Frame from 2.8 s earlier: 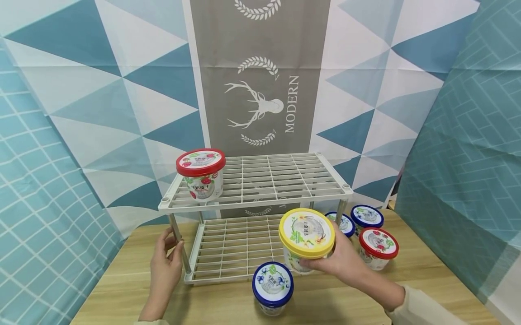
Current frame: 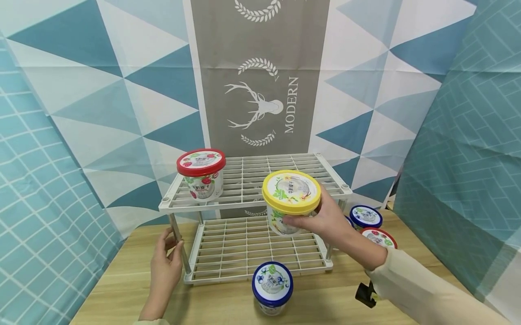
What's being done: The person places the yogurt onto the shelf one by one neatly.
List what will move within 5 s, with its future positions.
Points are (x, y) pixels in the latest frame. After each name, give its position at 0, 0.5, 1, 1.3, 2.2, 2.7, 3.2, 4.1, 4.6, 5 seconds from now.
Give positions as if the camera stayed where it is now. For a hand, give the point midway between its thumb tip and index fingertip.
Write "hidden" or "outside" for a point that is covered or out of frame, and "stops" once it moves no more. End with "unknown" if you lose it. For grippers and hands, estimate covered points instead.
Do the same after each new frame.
yogurt cup with yellow lid: (290, 201) (288, 196) (285, 192) (284, 189) (283, 183) (279, 178) (276, 175) (269, 175) (265, 173) (260, 173)
right hand: (286, 200) (283, 194) (280, 190) (279, 187) (278, 180) (274, 176) (271, 172) (264, 172) (259, 171) (254, 171)

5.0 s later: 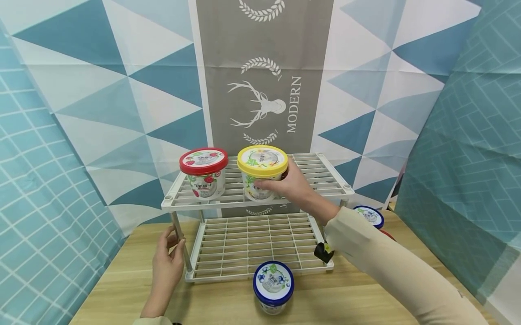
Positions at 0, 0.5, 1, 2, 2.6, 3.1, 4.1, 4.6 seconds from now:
yogurt cup with yellow lid: (262, 172) (258, 173) (257, 171) (254, 171) stops
right hand: (256, 170) (252, 170) (251, 168) (247, 168) (246, 168) (246, 169) (247, 169) (265, 166)

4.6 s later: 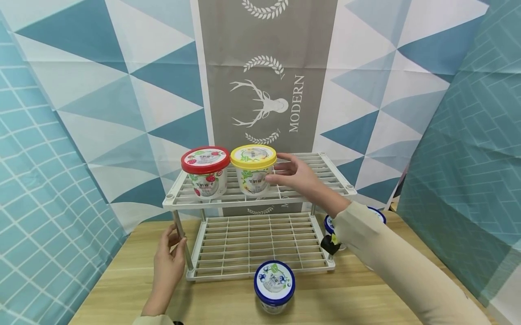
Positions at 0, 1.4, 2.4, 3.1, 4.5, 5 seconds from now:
right hand: (267, 165) (306, 211) (304, 263) (292, 284) (277, 289) (273, 292)

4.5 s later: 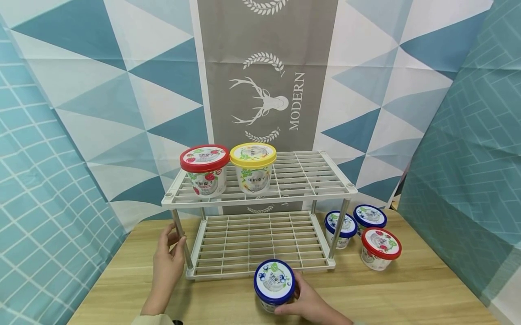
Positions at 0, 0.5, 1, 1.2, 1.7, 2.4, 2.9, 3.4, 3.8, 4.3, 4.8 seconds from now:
yogurt cup with blue lid: (274, 286) (274, 287) (275, 287) (276, 287) (280, 283) (285, 278) (289, 274) (292, 271) (296, 267) (298, 264) (302, 259)
right hand: (276, 288) (273, 291) (272, 292) (273, 292) (277, 287) (284, 280) (289, 277) (292, 274) (295, 270) (297, 266) (301, 261)

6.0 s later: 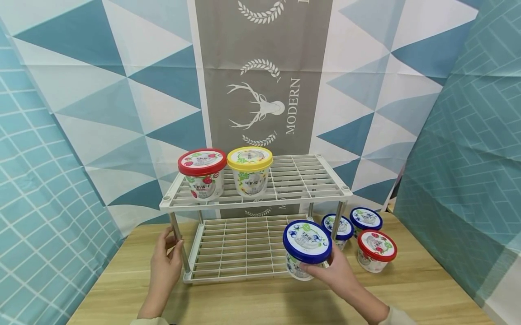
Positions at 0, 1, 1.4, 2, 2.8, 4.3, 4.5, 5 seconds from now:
yogurt cup with blue lid: (306, 250) (308, 240) (309, 237) (311, 231) (313, 221) (315, 202) (315, 201) (317, 194)
right hand: (305, 249) (306, 240) (307, 238) (310, 232) (313, 221) (314, 202) (313, 201) (316, 194)

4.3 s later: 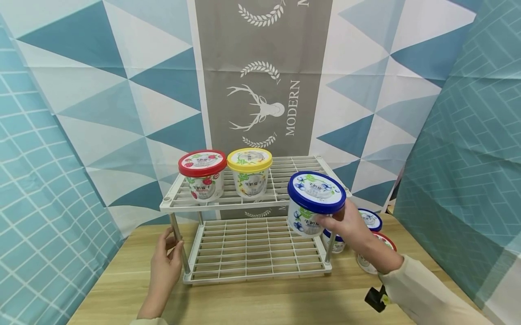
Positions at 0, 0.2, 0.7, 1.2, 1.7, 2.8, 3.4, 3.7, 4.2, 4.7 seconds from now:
yogurt cup with blue lid: (314, 203) (314, 202) (316, 195) (317, 189) (316, 186) (313, 177) (313, 176) (312, 175) (310, 173) (308, 172)
right hand: (313, 203) (313, 201) (315, 195) (317, 189) (316, 185) (313, 177) (311, 175) (311, 174) (309, 173) (308, 171)

